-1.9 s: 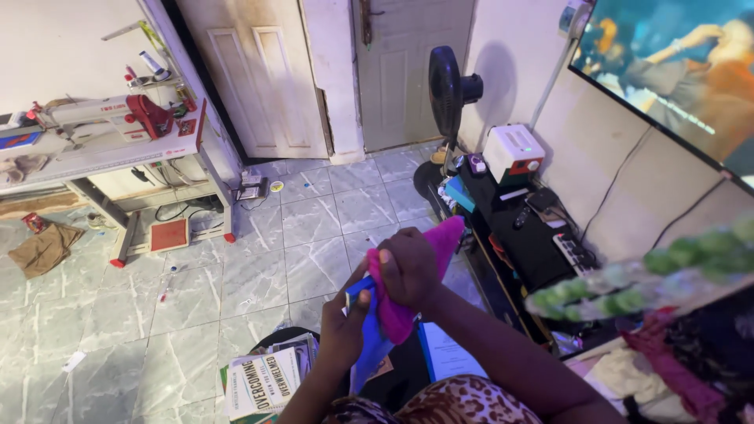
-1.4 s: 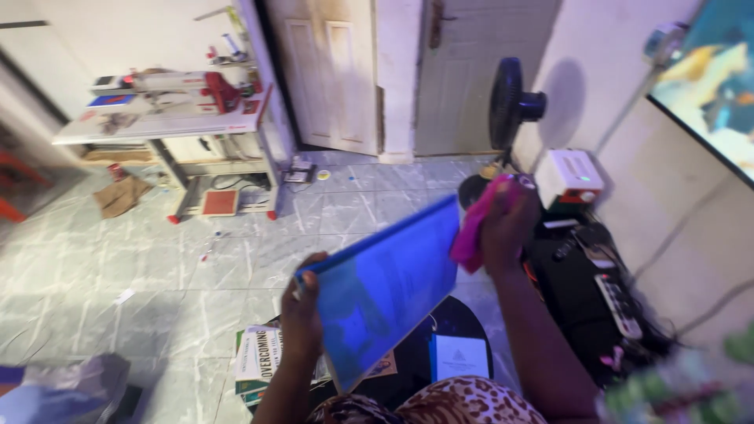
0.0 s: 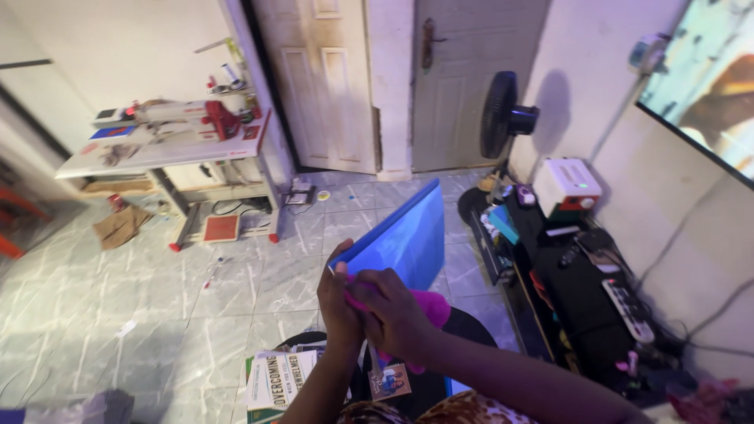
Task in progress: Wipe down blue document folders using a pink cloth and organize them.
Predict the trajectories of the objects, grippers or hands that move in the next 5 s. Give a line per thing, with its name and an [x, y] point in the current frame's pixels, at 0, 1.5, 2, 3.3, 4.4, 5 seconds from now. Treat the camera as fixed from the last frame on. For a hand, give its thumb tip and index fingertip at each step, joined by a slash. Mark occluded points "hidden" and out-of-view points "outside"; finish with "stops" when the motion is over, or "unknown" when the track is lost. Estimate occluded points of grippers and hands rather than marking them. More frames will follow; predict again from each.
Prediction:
blue document folder: [398, 253] [436, 250] [406, 218] [394, 263] [406, 298] [430, 294]
pink cloth: [406, 306] [510, 248] [396, 358] [433, 282] [482, 278] [491, 284]
left hand: [337, 266]/[352, 245] [350, 249]/[366, 228] [321, 250]/[338, 222] [324, 267]/[336, 244] [350, 274]/[365, 258] [378, 271]/[389, 255]
right hand: [362, 313]/[347, 287] [519, 220]/[525, 212] [391, 352]/[394, 333] [440, 234]/[447, 220] [498, 231]/[505, 218] [511, 228]/[518, 220]

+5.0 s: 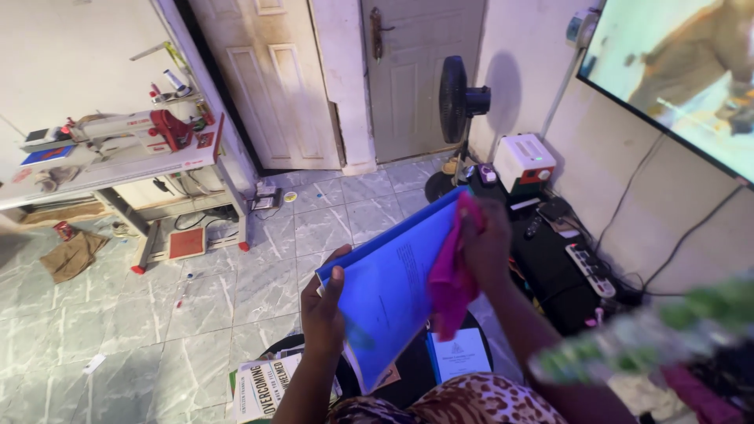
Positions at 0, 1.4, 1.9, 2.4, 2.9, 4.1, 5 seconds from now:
blue document folder: [392, 286] [369, 279] [346, 290] [362, 256] [374, 270] [362, 260] [317, 234]
pink cloth: [454, 269] [360, 328] [413, 257] [347, 325] [407, 289] [402, 297] [348, 359]
left hand: [337, 270]/[349, 252] [305, 289]/[307, 279] [285, 283]/[284, 275] [308, 258]/[308, 251] [313, 255]/[316, 250] [289, 258]/[291, 251] [231, 274]/[241, 257]
right hand: [466, 212]/[472, 203] [347, 298]/[328, 276] [415, 212]/[419, 198] [346, 305]/[331, 283] [414, 250]/[418, 234] [408, 253]/[411, 240] [344, 352]/[329, 347]

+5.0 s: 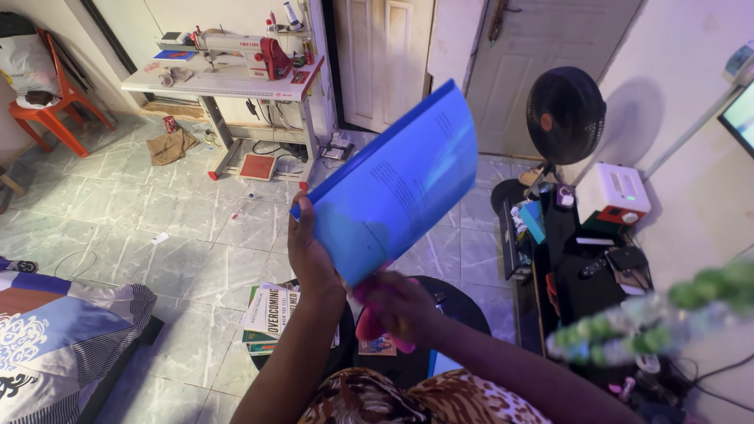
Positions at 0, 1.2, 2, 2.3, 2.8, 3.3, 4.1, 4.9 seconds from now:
blue document folder: [389, 188] [411, 245] [418, 249] [427, 266] [408, 276] [388, 284] [407, 285] [415, 259]
pink cloth: [379, 316] [417, 267] [414, 268] [412, 279] [425, 216] [434, 207] hidden [437, 264]
left hand: [300, 201]/[312, 188] [367, 226]/[364, 217] [383, 231]/[381, 220] [383, 238]/[372, 220] [391, 255]/[395, 219] [376, 263]/[365, 232] [323, 248]/[342, 251] [383, 260]/[396, 242]
right hand: [377, 308]/[365, 298] [417, 237]/[416, 212] [417, 239]/[423, 215] [414, 247]/[410, 219] [389, 277]/[427, 213] [428, 246]/[437, 218] [474, 234]/[473, 210] [452, 228]/[456, 211]

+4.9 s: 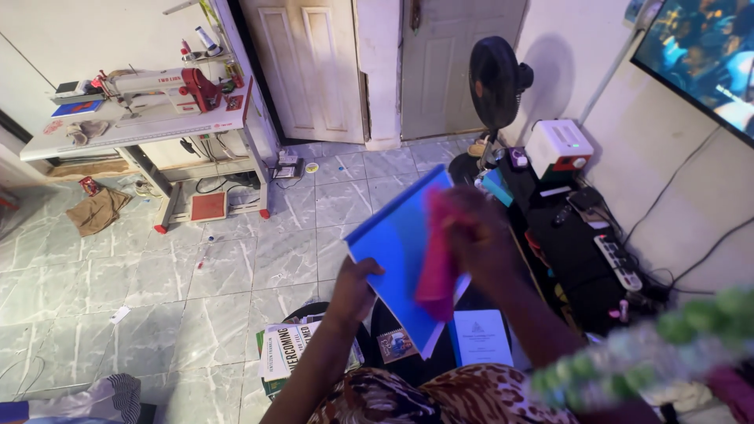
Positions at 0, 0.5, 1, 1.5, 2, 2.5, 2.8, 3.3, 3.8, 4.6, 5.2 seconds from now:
blue document folder: [409, 259] [417, 270] [406, 264] [397, 229] [391, 256] [382, 223] [387, 216] [397, 235] [413, 217] [427, 213] [383, 221]
pink cloth: [438, 259] [437, 273] [456, 240] [404, 313] [447, 246] [412, 267] [381, 305] [444, 263] [441, 265] [492, 243] [418, 317]
left hand: [379, 269]/[386, 247] [376, 281]/[380, 270] [373, 279]/[380, 257] [335, 255]/[368, 249] [317, 264]/[365, 252] [306, 246]/[318, 216] [307, 247]/[333, 222] [298, 231]/[333, 216] [316, 217]/[350, 199] [307, 226]/[344, 206] [291, 257]/[320, 224]
right hand: [444, 221]/[444, 203] [411, 230]/[402, 208] [451, 195]/[459, 181] [378, 288]/[361, 252] [449, 202]/[453, 186] [417, 233]/[417, 212] [381, 304]/[360, 281] [455, 223]/[461, 207] [450, 235]/[456, 220] [507, 206]/[514, 194] [397, 312]/[389, 292]

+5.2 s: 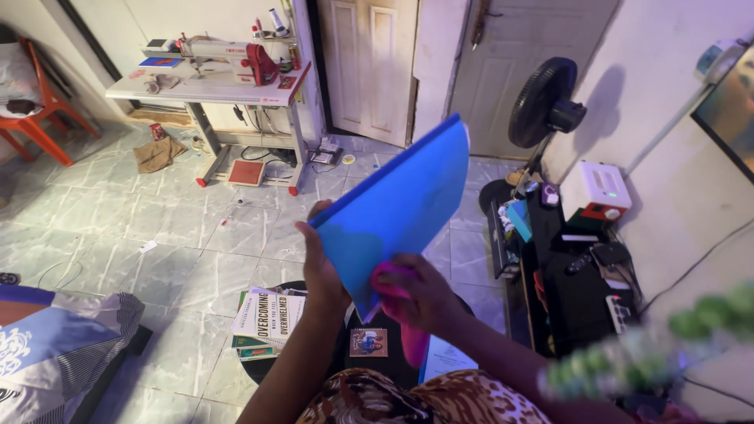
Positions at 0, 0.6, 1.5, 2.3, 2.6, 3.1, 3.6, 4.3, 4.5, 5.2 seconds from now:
blue document folder: [391, 212] [409, 242] [412, 262] [414, 257] [405, 259] [387, 236] [386, 248] [392, 217] [393, 224] [405, 232]
pink cloth: [404, 312] [385, 310] [419, 278] [451, 268] [458, 265] [416, 287] [450, 258] [393, 319] [421, 293] [434, 303]
left hand: [297, 225]/[332, 202] [327, 243]/[357, 226] [392, 255]/[398, 220] [385, 252]/[391, 216] [365, 258]/[370, 219] [340, 251]/[337, 211] [336, 258]/[340, 219] [315, 210]/[341, 193] [313, 210]/[341, 195] [341, 224]/[362, 207]
right hand: [386, 303]/[382, 281] [357, 271]/[343, 245] [423, 238]/[414, 214] [451, 239]/[447, 222] [469, 226]/[467, 212] [422, 253]/[419, 235] [457, 217]/[463, 205] [374, 310]/[355, 292] [423, 276]/[416, 257] [439, 266]/[442, 250]

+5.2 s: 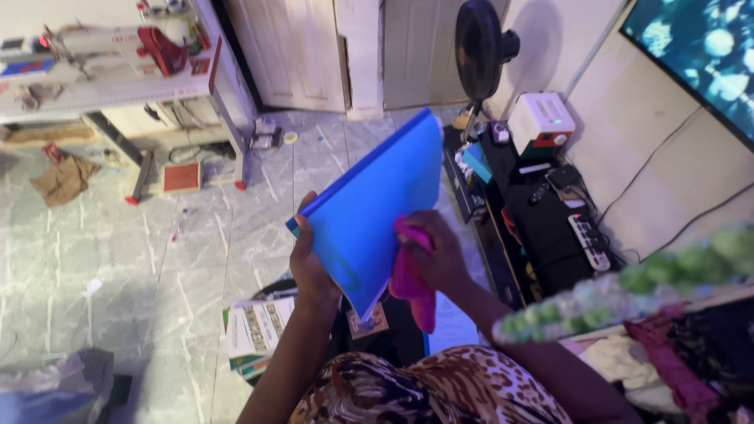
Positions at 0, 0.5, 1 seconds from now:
blue document folder: [369, 212] [344, 267] [351, 290]
pink cloth: [412, 277] [394, 312] [412, 316]
left hand: [298, 219]/[317, 195] [282, 277]/[292, 254] [286, 299]/[298, 280]
right hand: [410, 239]/[410, 222] [398, 305]/[393, 295] [410, 291]/[404, 276]

